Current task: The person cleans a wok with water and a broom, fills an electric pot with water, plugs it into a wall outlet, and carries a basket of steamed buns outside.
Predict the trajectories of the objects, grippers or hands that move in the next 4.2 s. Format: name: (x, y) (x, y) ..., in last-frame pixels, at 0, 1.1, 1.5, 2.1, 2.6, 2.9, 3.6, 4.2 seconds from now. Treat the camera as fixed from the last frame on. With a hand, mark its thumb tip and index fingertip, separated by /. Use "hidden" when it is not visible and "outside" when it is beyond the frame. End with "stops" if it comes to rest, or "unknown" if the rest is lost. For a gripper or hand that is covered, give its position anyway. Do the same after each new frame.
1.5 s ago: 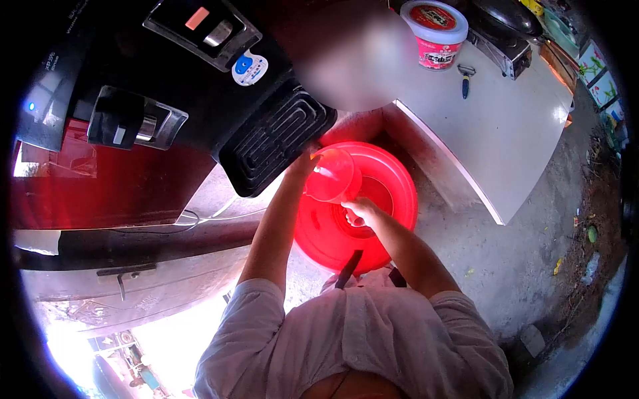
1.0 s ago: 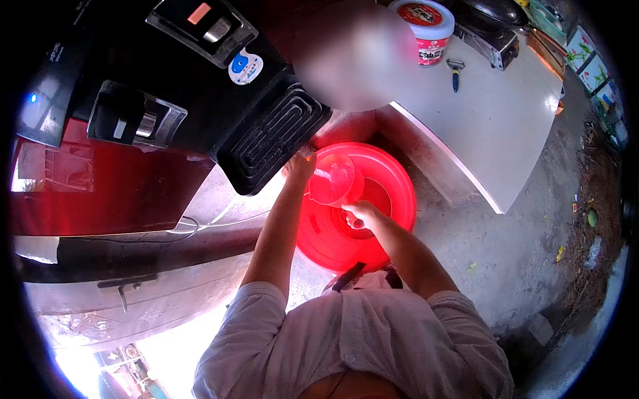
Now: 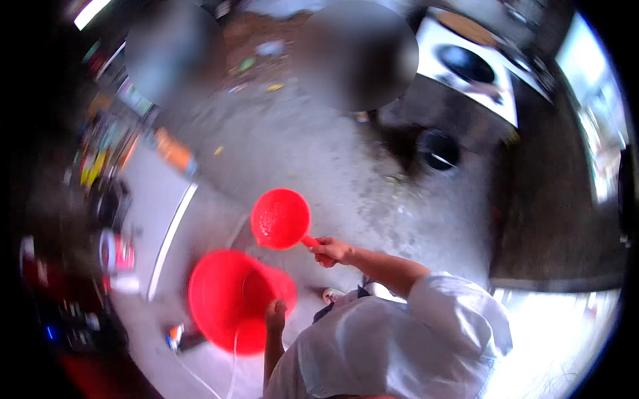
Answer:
red plastic water ladle: (282, 219) (510, 91) (500, 74) (501, 63) (487, 58) (486, 54) (517, 101) (512, 98)
straw wok broom: (477, 89) (477, 89) (477, 89) (477, 89) (477, 89) (477, 89) (477, 75) (475, 82)
small dark scouring rag: (497, 99) (497, 99) (503, 95) (536, 77) (535, 76) (535, 61) hidden hidden
left hand: (286, 300)/(285, 298) (519, 110)/(518, 114) (511, 92)/(511, 94) (513, 77)/(513, 79) (501, 70)/(500, 72) (504, 69)/(501, 69) (527, 107)/(526, 109) (524, 104)/(523, 106)
right hand: (312, 247)/(311, 248) (532, 121)/(532, 123) (504, 101)/(501, 99) (534, 81)/(532, 83) (530, 80)/(533, 80) (512, 72)/(510, 72) (505, 73)/(497, 61) (495, 73)/(485, 69)

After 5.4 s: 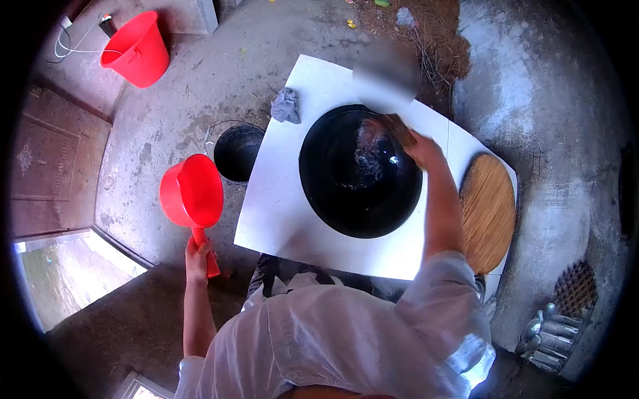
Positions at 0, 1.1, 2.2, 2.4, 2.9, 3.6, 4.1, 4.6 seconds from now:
red plastic water ladle: (192, 194) (209, 193) (210, 193) (218, 180) (233, 180) (176, 170) (176, 160) (178, 158)
straw wok broom: (391, 128) (351, 212) (384, 217) (406, 221) (441, 220) (222, 211) (255, 187) (228, 199)
left hand: (209, 241)/(206, 237) (224, 242)/(220, 238) (223, 239)/(220, 237) (227, 227)/(224, 225) (237, 229)/(233, 226) (176, 204)/(175, 203) (178, 190)/(177, 190) (181, 187)/(181, 186)
right hand: (403, 152)/(404, 133) (363, 219)/(362, 205) (396, 237)/(398, 222) (419, 258)/(428, 234) (441, 260)/(454, 243) (221, 260)/(240, 242) (238, 231)/(261, 219) (227, 240)/(248, 221)

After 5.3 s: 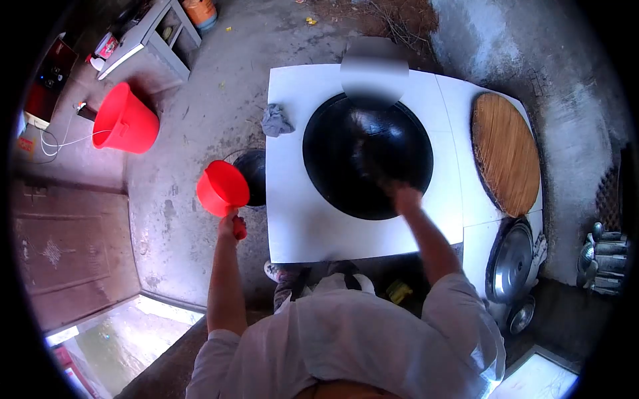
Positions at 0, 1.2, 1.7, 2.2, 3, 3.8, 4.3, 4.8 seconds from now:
red plastic water ladle: (223, 190) (217, 165) (215, 173) (213, 172) (218, 167) (212, 178) (210, 171) (208, 163)
straw wok broom: (377, 172) (254, 197) (398, 163) (265, 198) (317, 182) (402, 149) (266, 189) (291, 199)
left hand: (236, 209)/(236, 212) (218, 197)/(213, 194) (225, 202)/(220, 200) (228, 196)/(225, 198) (226, 193)/(224, 194) (224, 203)/(221, 204) (227, 198)/(220, 197) (226, 196)/(212, 193)
right hand: (398, 200)/(400, 184) (277, 226)/(284, 215) (405, 200)/(409, 188) (290, 235)/(294, 215) (336, 233)/(350, 214) (415, 189)/(423, 169) (297, 235)/(305, 212) (324, 243)/(328, 221)

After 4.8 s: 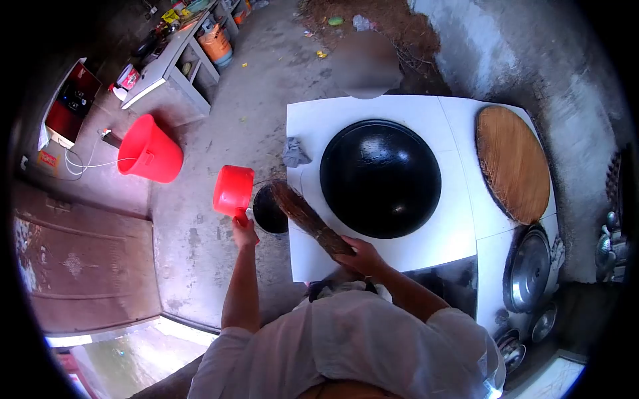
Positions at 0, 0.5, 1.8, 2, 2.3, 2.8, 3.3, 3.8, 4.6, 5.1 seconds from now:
red plastic water ladle: (234, 192) (356, 176) (373, 179) (373, 179) (373, 179) hidden hidden hidden hidden hidden
straw wok broom: (310, 219) (398, 225) (386, 230) (386, 230) hidden hidden hidden hidden hidden hidden
left hand: (252, 220)/(238, 217) (357, 209)/(357, 208) (168, 288)/(171, 296) (164, 260)/(167, 266) (145, 206)/(147, 209) (149, 158)/(149, 163) (188, 62)/(188, 65) (193, 57)/(191, 61) (218, 1)/(218, 3) outside
right hand: (339, 257)/(343, 238) (402, 238)/(401, 233) (208, 241)/(210, 241) (246, 223)/(249, 226) (224, 161)/(227, 162) (209, 98)/(212, 98) (237, 61)/(241, 63) (234, 12)/(237, 13) outside outside

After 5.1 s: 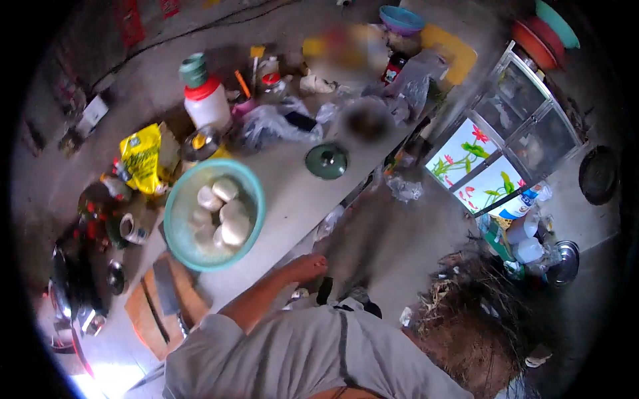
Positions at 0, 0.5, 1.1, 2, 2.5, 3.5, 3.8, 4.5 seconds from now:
thin plastic bag of meat: (417, 80) (417, 80) (417, 80) (418, 82) (420, 95) (430, 117) (430, 160) (440, 270)
left hand: (324, 269)/(322, 266) (375, 187)/(372, 187) (365, 150)/(364, 153) (433, 76)/(428, 77) (424, 97)/(424, 84) (445, 114)/(439, 122) (445, 154)/(443, 168) (443, 275)/(446, 278)
right hand: (388, 324)/(389, 323) (421, 202)/(421, 202) (382, 90)/(378, 91) (417, 94)/(414, 93) (422, 92)/(418, 96) (402, 106)/(394, 98) (395, 114)/(392, 110) (410, 96)/(408, 93)

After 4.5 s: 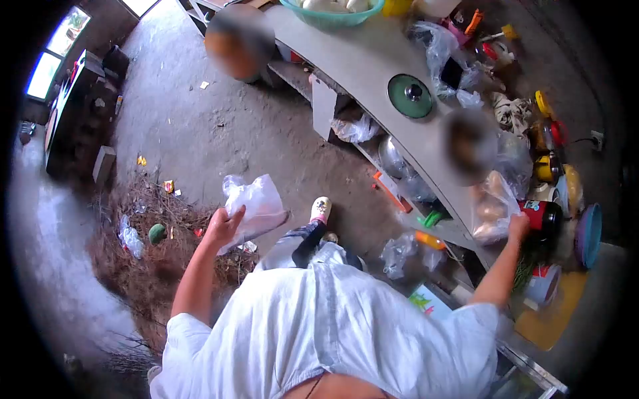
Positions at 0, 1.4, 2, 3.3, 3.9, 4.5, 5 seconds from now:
thin plastic bag of meat: (253, 207) (264, 65) (283, 66) hidden hidden hidden hidden
clear plastic bag of potatoes: (493, 206) (258, 116) (276, 97) (296, 79) (297, 73) (302, 80) (302, 80)
left hand: (243, 208)/(241, 220) (264, 66)/(267, 70) (303, 63)/(302, 57) (296, 70)/(308, 77) (259, 117)/(261, 124) (230, 131)/(229, 136) (333, 161)/(333, 163)
right hand: (515, 216)/(519, 215) (261, 137)/(262, 130) (272, 112)/(276, 109) (288, 69)/(293, 65) (296, 88)/(311, 78) (311, 205)/(309, 208) (373, 266)/(374, 269)

